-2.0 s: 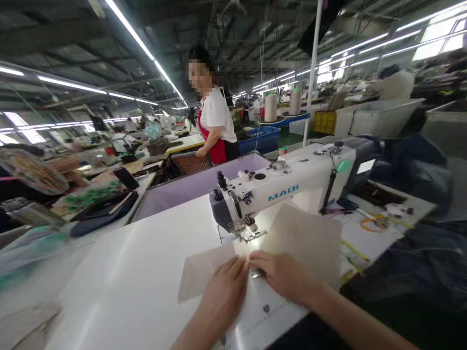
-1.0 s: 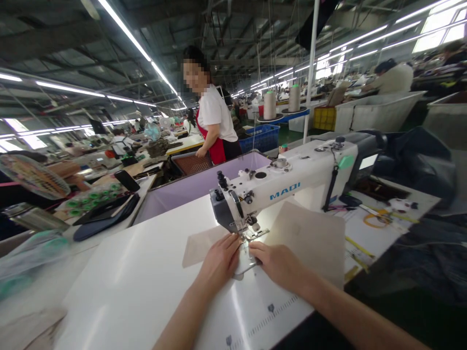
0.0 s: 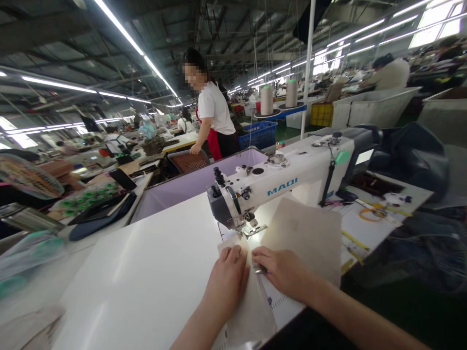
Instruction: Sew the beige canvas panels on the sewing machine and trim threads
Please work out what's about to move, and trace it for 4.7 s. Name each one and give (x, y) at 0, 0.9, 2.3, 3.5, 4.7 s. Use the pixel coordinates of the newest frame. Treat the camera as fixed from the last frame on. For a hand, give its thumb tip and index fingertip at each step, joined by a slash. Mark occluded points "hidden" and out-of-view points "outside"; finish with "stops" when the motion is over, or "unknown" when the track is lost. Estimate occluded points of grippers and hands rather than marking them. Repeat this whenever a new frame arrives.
beige canvas panel: (247, 292) (246, 272) (194, 208) stops
beige canvas panel: (306, 235) (306, 235) (298, 252) (238, 276) (242, 273)
small metal thread snips: (260, 269) hidden (289, 269) (282, 245) (273, 259)
left hand: (244, 267)/(250, 257) (244, 257)/(246, 249) (253, 281)/(266, 255) (211, 278)/(213, 295) (211, 276)/(209, 290)

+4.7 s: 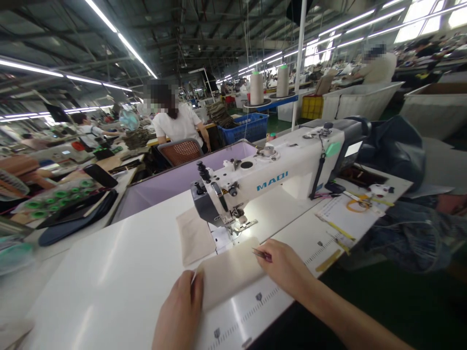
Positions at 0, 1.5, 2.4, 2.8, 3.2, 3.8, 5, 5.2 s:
beige canvas panel: (230, 272) (224, 248) (223, 247) (224, 246) (219, 242) (213, 233) (199, 277) (200, 278)
small metal thread snips: (263, 255) (247, 265) (244, 265) (244, 264) (242, 260) (244, 255) (247, 264) (248, 265)
left hand: (197, 278)/(197, 291) (223, 234)/(221, 225) (222, 231)/(223, 221) (224, 244)/(228, 241) (231, 265)/(239, 251) (227, 248)/(232, 237) (239, 273)/(245, 266) (238, 275)/(247, 264)
right hand: (262, 256)/(260, 263) (245, 267)/(242, 262) (243, 264)/(244, 263) (244, 266)/(243, 264) (244, 261)/(241, 258) (244, 257)/(239, 254) (248, 266)/(238, 260) (249, 266)/(241, 263)

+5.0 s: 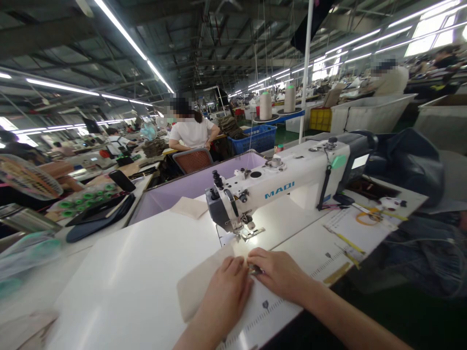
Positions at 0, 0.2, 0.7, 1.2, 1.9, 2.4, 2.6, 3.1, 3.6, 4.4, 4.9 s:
beige canvas panel: (210, 278) (211, 279) (210, 275) (207, 254) (203, 252) (227, 303) (236, 276) (218, 284) (209, 271) (208, 266) (210, 266)
small metal thread snips: (255, 270) (256, 272) (254, 266) (250, 254) (251, 256) (264, 260) (265, 254) (262, 280) (252, 266) (251, 265) (255, 269)
left hand: (247, 278)/(253, 272) (246, 280)/(255, 270) (246, 278)/(250, 265) (238, 256)/(241, 250) (236, 251)/(240, 240) (215, 263)/(218, 263) (209, 266)/(205, 273) (237, 273)/(243, 264) (243, 258)/(245, 245) (242, 259)/(244, 245) (243, 277)/(253, 262)
right hand: (256, 272)/(247, 266) (257, 272)/(249, 269) (255, 267)/(251, 265) (250, 255)/(248, 254) (251, 259)/(248, 255) (264, 260)/(256, 253) (264, 255)/(256, 249) (267, 281)/(256, 280) (258, 265)/(246, 265) (254, 265)/(249, 265) (260, 270)/(247, 266)

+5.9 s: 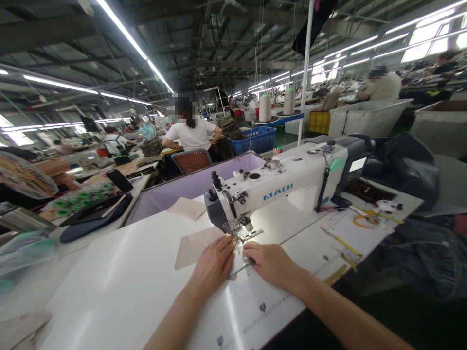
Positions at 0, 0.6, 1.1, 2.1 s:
beige canvas panel: (203, 247) (202, 247) (201, 260) (244, 286)
left hand: (233, 253)/(239, 244) (232, 252)/(237, 241) (233, 256)/(236, 249) (240, 273)/(245, 261)

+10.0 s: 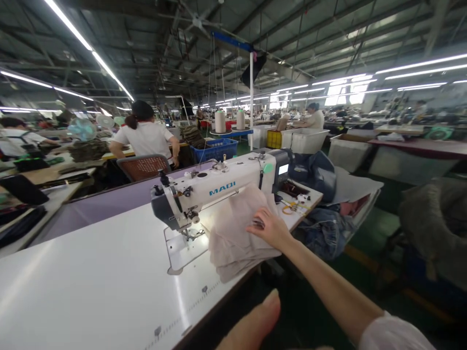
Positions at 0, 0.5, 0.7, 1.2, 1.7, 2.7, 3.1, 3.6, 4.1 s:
stack of beige canvas panels: (241, 233) (250, 225) (247, 227) (250, 222) (251, 230) stops
beige canvas panel: hidden hidden hidden (241, 221) (173, 307) (164, 287) (162, 288) (164, 284) (165, 289)
small metal thread snips: (258, 224) (261, 243) (256, 243) (247, 246) (212, 304) (198, 267) (197, 268) (197, 266) (200, 271)
right hand: (248, 227)/(253, 220) (257, 244)/(247, 239) (261, 241)/(245, 233) (248, 239)/(235, 234) (221, 296)/(206, 302) (203, 269)/(194, 273) (203, 270)/(195, 273) stops

